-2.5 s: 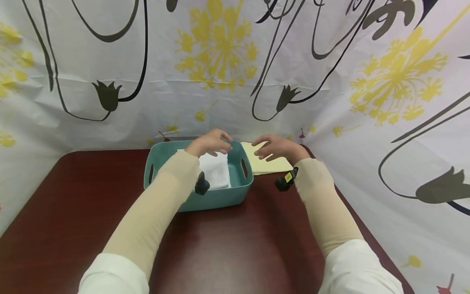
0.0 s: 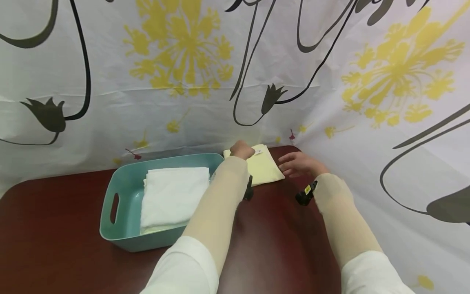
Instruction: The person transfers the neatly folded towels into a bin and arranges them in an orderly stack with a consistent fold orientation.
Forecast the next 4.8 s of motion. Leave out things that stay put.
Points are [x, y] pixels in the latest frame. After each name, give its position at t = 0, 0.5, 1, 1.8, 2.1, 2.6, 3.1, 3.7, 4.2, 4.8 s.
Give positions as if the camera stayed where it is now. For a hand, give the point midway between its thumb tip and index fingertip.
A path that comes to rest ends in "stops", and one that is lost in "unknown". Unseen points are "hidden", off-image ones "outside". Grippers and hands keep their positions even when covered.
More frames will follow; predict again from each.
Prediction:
folded yellow towel: [257, 165] [257, 165] [257, 165] [255, 167] [256, 169] [259, 168] [263, 167] [268, 159] [273, 153] [268, 147]
left hand: [252, 151] [246, 161] [243, 162] [248, 164] [246, 166] [244, 165] [249, 162] [257, 150] [261, 142] [255, 135]
right hand: [284, 164] [281, 163] [278, 163] [273, 166] [273, 167] [277, 168] [284, 166] [291, 158] [296, 151] [294, 144]

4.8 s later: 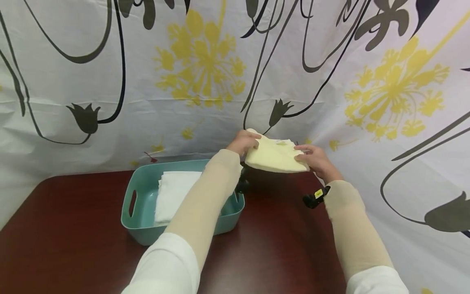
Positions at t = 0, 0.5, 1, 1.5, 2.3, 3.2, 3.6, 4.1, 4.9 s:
folded yellow towel: [275, 154] [263, 152] [251, 153] [235, 154] [215, 160] [195, 168] [187, 172] [185, 174] [185, 182]
left hand: [263, 143] [250, 141] [236, 141] [219, 142] [198, 149] [176, 158] [167, 163] [164, 168] [167, 181]
right hand: [299, 153] [289, 150] [276, 149] [261, 149] [241, 155] [221, 161] [213, 164] [208, 165] [207, 180]

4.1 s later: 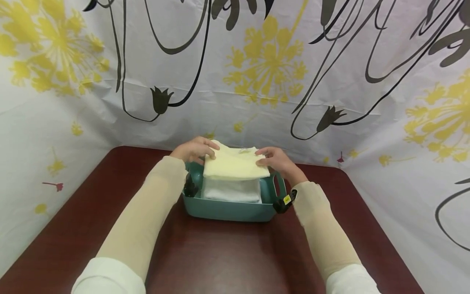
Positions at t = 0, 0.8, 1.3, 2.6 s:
folded yellow towel: [236, 163] [233, 170] [233, 174] [233, 177]
left hand: [221, 154] [221, 166] [220, 173] [218, 180]
right hand: [259, 158] [256, 172] [256, 175] [255, 180]

